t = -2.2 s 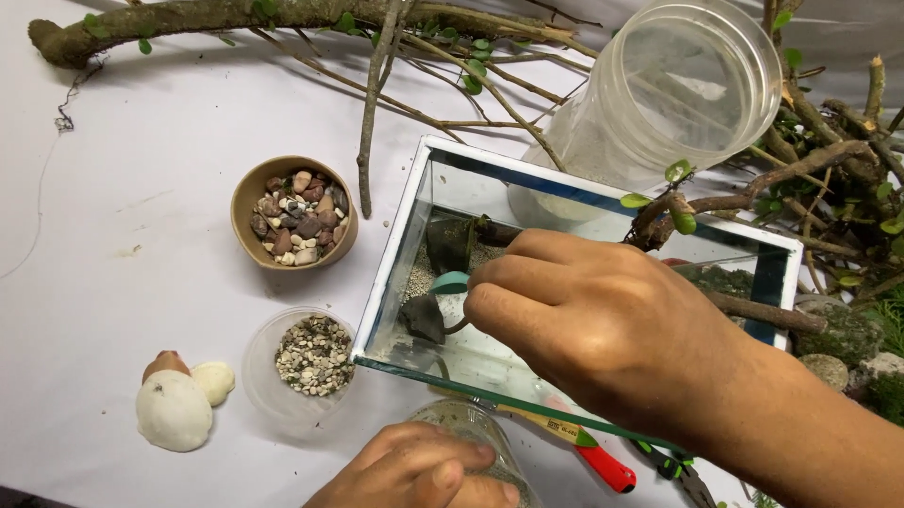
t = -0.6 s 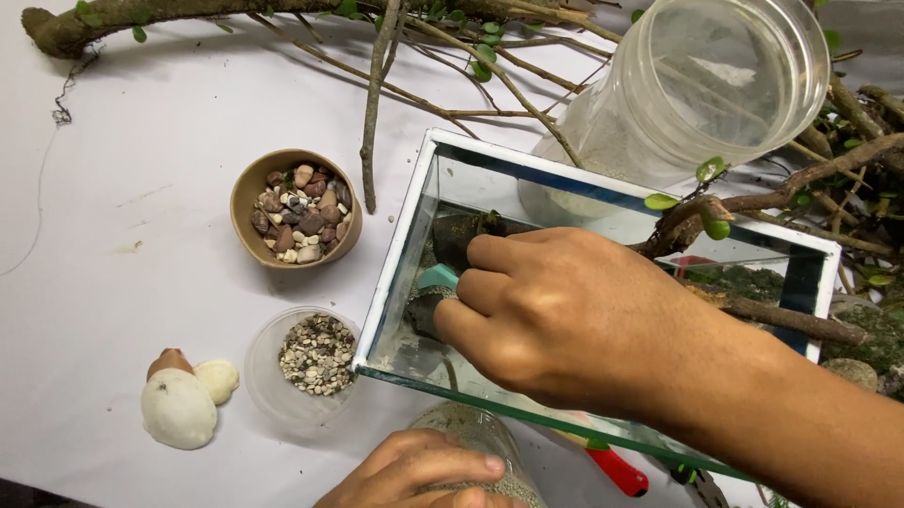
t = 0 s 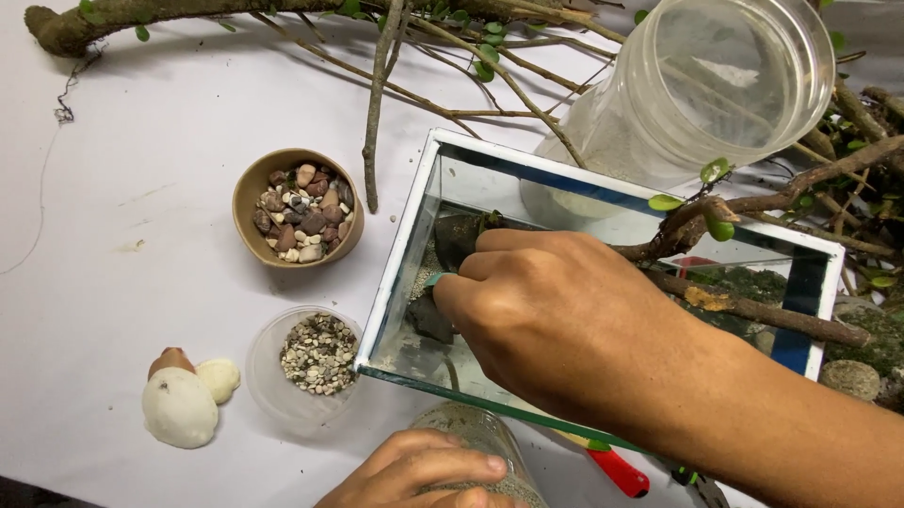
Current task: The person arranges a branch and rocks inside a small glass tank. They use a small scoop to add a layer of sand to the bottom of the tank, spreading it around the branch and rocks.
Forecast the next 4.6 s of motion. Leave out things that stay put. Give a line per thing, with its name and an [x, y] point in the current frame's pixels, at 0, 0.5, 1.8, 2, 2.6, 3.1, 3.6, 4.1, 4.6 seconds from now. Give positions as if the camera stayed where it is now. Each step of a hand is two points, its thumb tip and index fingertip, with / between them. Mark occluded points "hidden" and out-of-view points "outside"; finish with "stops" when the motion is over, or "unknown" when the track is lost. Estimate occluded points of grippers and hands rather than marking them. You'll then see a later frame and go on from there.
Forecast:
teal plastic scoop: [435, 281] [429, 293] [429, 272] [433, 263] [435, 276] hidden hidden hidden hidden
left hand: outside/[503, 497] outside/[519, 506] outside/[497, 489] outside/[495, 488] outside/[505, 497] outside/[502, 494] outside/[486, 486] outside/[487, 484] outside/[497, 490]
right hand: [498, 303]/[503, 326] [485, 302]/[508, 330] [460, 288]/[509, 335] [466, 281]/[506, 326] [461, 298]/[508, 340] [468, 296]/[512, 342] [469, 302]/[516, 345] [470, 314]/[514, 346] [481, 301]/[524, 341]

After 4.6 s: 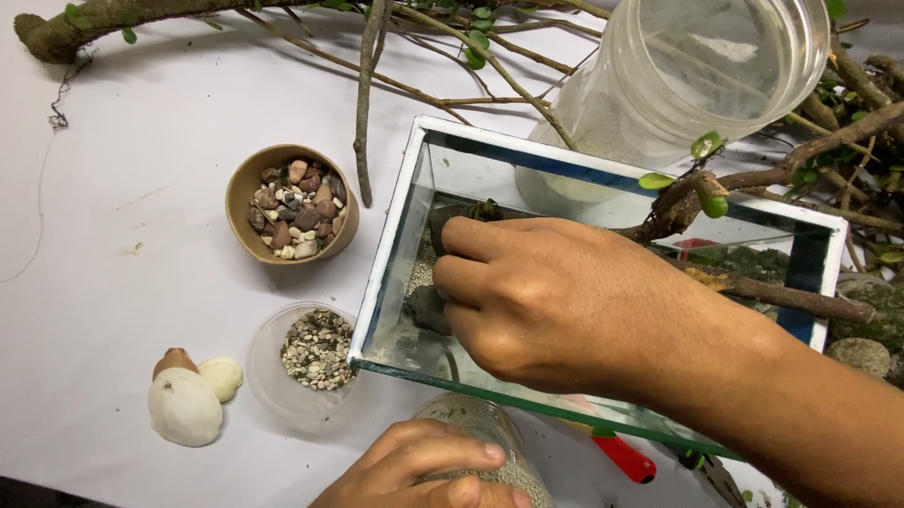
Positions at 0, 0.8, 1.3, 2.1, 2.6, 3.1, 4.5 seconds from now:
teal plastic scoop: hidden [442, 289] [435, 289] [576, 338] [585, 339] [519, 295] [509, 282]
left hand: outside/[492, 480] outside/[529, 496] outside/[477, 473] outside/[483, 473] outside/[530, 503] outside/[520, 493] outside/[521, 496]
right hand: [471, 290]/[516, 329] [476, 299]/[522, 326] [473, 299]/[522, 328] [632, 358]/[664, 379] [689, 377]/[678, 409] [605, 358]/[582, 357] [590, 363]/[554, 310]

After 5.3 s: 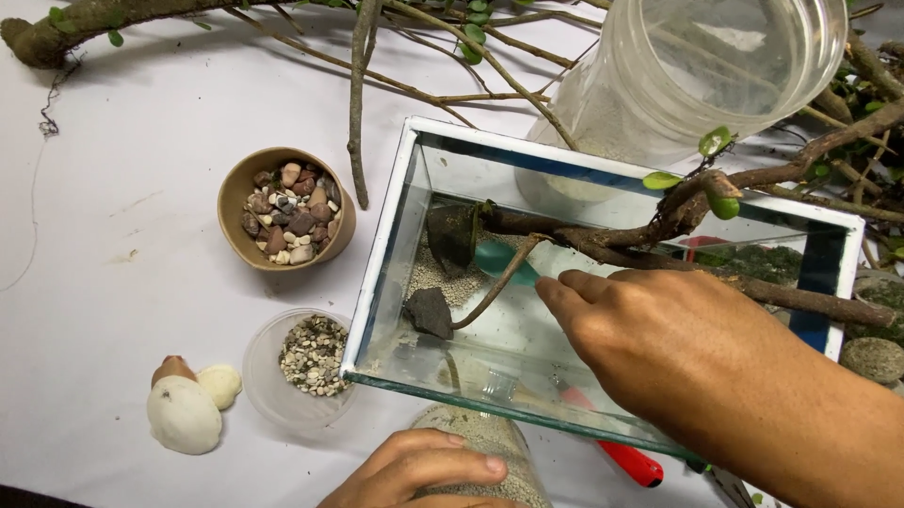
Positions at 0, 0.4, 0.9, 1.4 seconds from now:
teal plastic scoop: [511, 264] [504, 289] [507, 291] [668, 388]
clear plastic jar of sand: [472, 459] [472, 461] [472, 463] [487, 488]
left hand: outside outside outside outside/[508, 494]
right hand: [575, 388]/[556, 299] [607, 343]/[544, 297] [605, 348]/[544, 300] outside/[788, 432]

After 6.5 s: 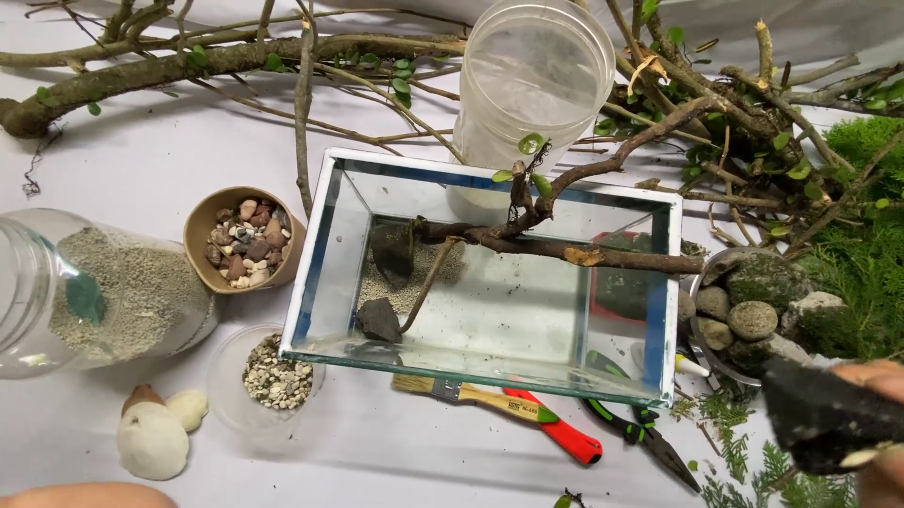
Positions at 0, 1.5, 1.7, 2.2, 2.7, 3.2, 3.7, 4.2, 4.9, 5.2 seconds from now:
flat black rock: [831, 418] [509, 438] [518, 425] [534, 342] [543, 340] [552, 340] [565, 348] [568, 348] [565, 342] [563, 340]
left hand: [164, 497]/[183, 455] outside/[446, 356] [506, 481]/[475, 357] [545, 367]/[532, 333] [547, 356]/[547, 344] [550, 357]/[555, 332] [565, 358]/[555, 339] [563, 348]/[574, 326] [548, 346]/[564, 328] [554, 357]/[560, 322]
right hand: [860, 463]/[867, 397] outside/[541, 487] [560, 506]/[550, 472] [605, 477]/[633, 471] [582, 484]/[609, 482] [457, 507]/outside [435, 498]/[435, 501] [430, 499]/[430, 500] [428, 475]/[430, 484] [426, 473]/[427, 482]

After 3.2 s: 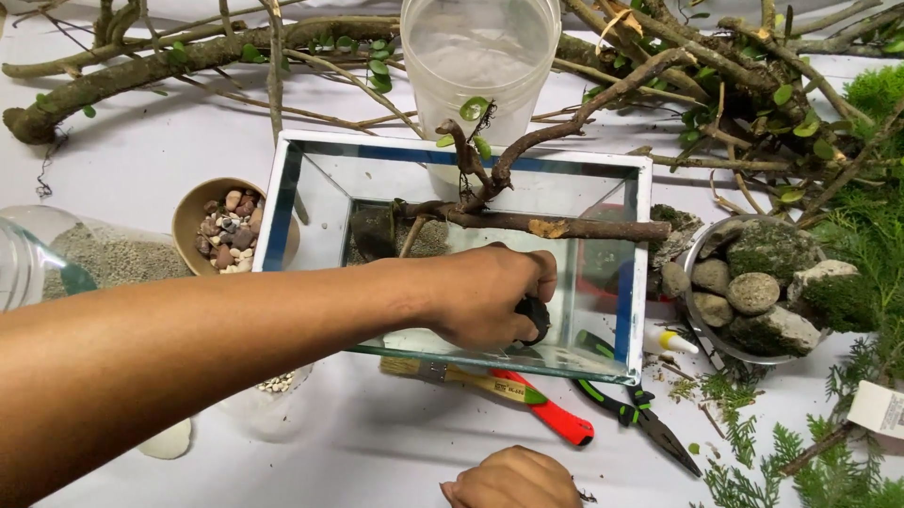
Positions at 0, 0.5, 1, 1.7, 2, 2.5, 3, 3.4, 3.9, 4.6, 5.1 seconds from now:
left hand: [529, 334]/[536, 309] [546, 335]/[536, 317] [543, 325]/[555, 302] [523, 323]/[545, 305] [532, 334]/[543, 299] [518, 329]/[549, 323] [505, 327]/[533, 306] [511, 326]/[555, 297] [510, 325]/[562, 300] [504, 325]/[567, 297] [503, 318]/[562, 304]
right hand: [445, 486]/[470, 503] [409, 475]/[410, 478] [413, 477]/[415, 479] [408, 453]/[410, 462] [406, 451]/[407, 460] [421, 481]/[427, 487] [412, 462]/[412, 467] [407, 454]/[410, 457] stops

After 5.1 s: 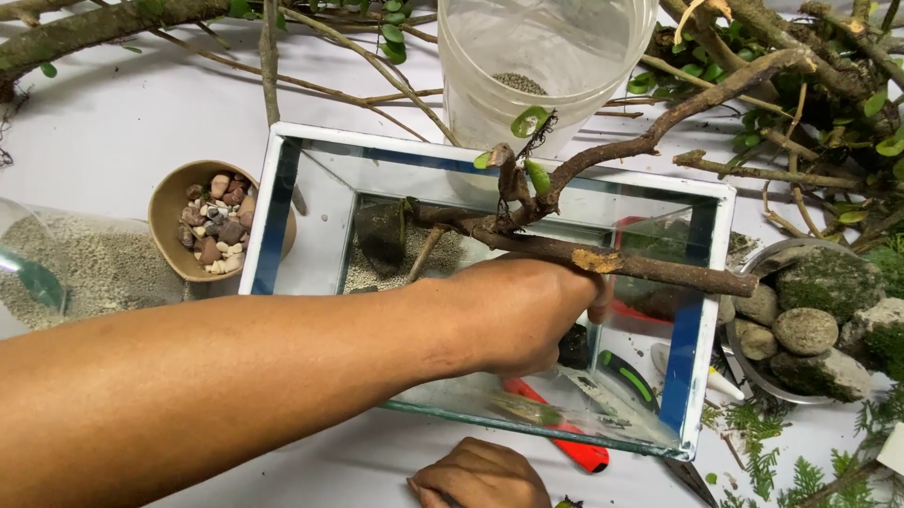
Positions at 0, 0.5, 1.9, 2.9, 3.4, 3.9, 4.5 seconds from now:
flat black rock: [573, 346] [575, 348] [580, 352] [577, 312] [576, 323] [590, 299] [596, 305]
left hand: [528, 342]/[593, 328] [526, 346]/[591, 335] [531, 344]/[614, 287] [526, 320]/[546, 323] [554, 332]/[550, 323] [558, 303]/[576, 252] [557, 305]/[577, 253]

